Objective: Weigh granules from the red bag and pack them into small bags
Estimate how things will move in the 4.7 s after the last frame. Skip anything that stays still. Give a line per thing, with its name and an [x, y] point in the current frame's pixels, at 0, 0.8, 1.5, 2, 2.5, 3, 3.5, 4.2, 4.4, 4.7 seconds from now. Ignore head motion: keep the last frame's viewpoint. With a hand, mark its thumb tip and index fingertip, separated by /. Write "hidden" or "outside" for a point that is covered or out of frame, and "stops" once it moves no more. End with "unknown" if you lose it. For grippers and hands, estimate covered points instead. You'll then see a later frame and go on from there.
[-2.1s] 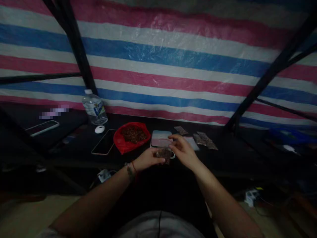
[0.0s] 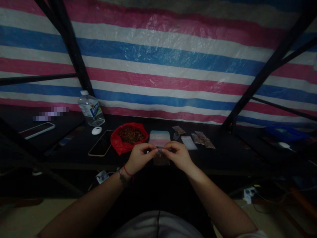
small clear zip bag of granules: [160, 157] [160, 156] [180, 138] [188, 130] stops
small clear measuring cup: [176, 136] [176, 136] [176, 136] [176, 136] [178, 135] [176, 133] [139, 136] [132, 137] stops
left hand: [158, 150]/[157, 151] [158, 151]/[157, 152] [150, 140]/[149, 134] [132, 137]/[136, 135] [133, 145]/[130, 138] [135, 141]/[135, 138] [125, 154]/[124, 138] [128, 144]/[131, 138] [126, 138]/[127, 134] [123, 142]/[128, 134]

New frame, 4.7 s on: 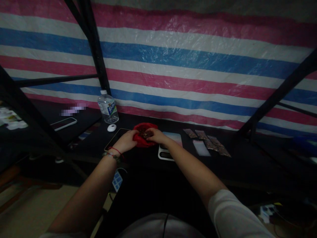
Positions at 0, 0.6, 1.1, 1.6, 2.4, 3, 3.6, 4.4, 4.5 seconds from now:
small clear measuring cup: [148, 135] [147, 138] [147, 137] [146, 136] [148, 133] [147, 135] [149, 132] [174, 137] [175, 139]
red plastic bag of granules: [145, 134] [144, 137] [145, 135] [146, 135] [144, 137] [143, 137] [146, 138] [150, 138] [150, 138]
left hand: [137, 141]/[141, 133] [137, 151]/[139, 140] [136, 141]/[138, 140] [138, 141]/[139, 139] [135, 143]/[135, 140] [135, 144]/[134, 142] unknown
right hand: [147, 140]/[145, 133] [151, 140]/[146, 138] [147, 142]/[142, 140] [146, 142]/[142, 138] [146, 139]/[144, 131] [145, 140]/[144, 134] [146, 138]/[145, 131] [172, 139]/[172, 133] [174, 140]/[174, 133]

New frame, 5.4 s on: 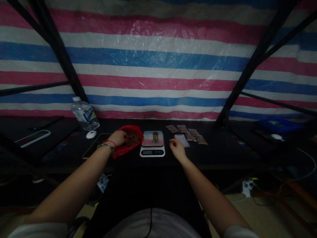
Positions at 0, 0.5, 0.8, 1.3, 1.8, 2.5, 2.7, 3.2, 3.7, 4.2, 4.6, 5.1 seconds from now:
small clear zip bag: hidden hidden hidden hidden hidden [180, 139] [179, 140] [152, 144] [151, 146] [152, 150] [153, 149] [150, 151]
left hand: [128, 140]/[129, 141] [128, 141]/[130, 140] [140, 135]/[142, 133] [158, 132]/[158, 130] [155, 129]/[155, 128] [131, 136]/[131, 137] [130, 139]/[130, 139] [146, 145]/[149, 142] [149, 146]/[149, 149] [151, 150]/[151, 154] [150, 155]/[149, 158] [153, 157]/[152, 151]
right hand: [171, 144]/[169, 141] [171, 144]/[168, 142] [171, 145]/[167, 143] [170, 145]/[167, 143] [171, 145]/[167, 143] [181, 145]/[181, 144] [182, 144]/[182, 146] [159, 139]/[156, 137] [150, 152]/[147, 147] [152, 150]/[150, 156] [159, 148]/[156, 148] [154, 156]/[150, 153]

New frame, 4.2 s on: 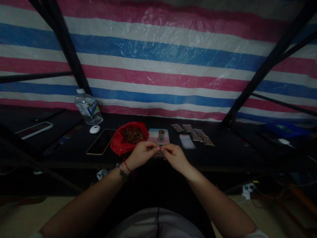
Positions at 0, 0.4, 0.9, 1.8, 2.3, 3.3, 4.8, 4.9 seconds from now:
small clear zip bag: [160, 150] [161, 148] [158, 150] [161, 150] [162, 149] [179, 138] stops
left hand: [160, 150]/[159, 154] [157, 154]/[157, 158] [162, 157]/[161, 151] [165, 161]/[164, 146] [167, 162]/[165, 144] [136, 136]/[134, 132] [140, 134]/[141, 134] [146, 134]/[147, 134]
right hand: [161, 150]/[158, 156] [168, 148]/[164, 147] [161, 156]/[158, 152] [161, 154]/[159, 142] [168, 148]/[162, 139] [177, 139]/[176, 135] stops

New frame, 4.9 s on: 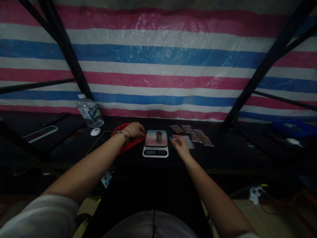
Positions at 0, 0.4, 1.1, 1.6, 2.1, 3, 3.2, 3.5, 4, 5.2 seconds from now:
small clear zip bag: [175, 139] [175, 140] [175, 140] [175, 140] [174, 140] [175, 140] [174, 140] [171, 140] [150, 152] [144, 144]
left hand: [143, 136]/[145, 135] [154, 140]/[154, 138] [154, 140]/[154, 135] [154, 137]/[155, 136] [142, 142]/[143, 143] [153, 141]/[154, 139] [154, 139]/[155, 139] [158, 149]/[159, 140] [156, 160]/[156, 146] [148, 149]/[145, 138]
right hand: [172, 140]/[173, 137] [173, 140]/[172, 137] [173, 140]/[172, 137] [172, 141]/[172, 137] [172, 141]/[172, 137] [172, 141]/[172, 138] [172, 141]/[172, 137] [167, 144]/[166, 137] [152, 158]/[153, 141] [158, 137]/[160, 131]

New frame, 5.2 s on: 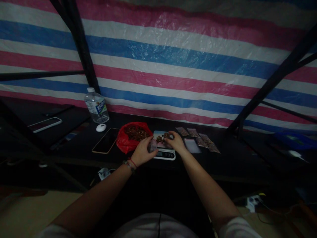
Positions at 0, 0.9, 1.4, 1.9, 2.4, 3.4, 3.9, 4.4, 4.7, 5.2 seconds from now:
small clear measuring cup: [167, 137] [161, 139] [156, 139] [160, 143] [180, 137] [179, 138] hidden hidden hidden hidden
right hand: [165, 139]/[168, 133] [158, 145]/[158, 137] [156, 143]/[150, 132] [165, 146]/[159, 133] [179, 139]/[178, 130] [159, 139]/[157, 139] [162, 141]/[158, 139] [162, 138]/[158, 138] [163, 137]/[159, 137] [158, 137]/[154, 136]

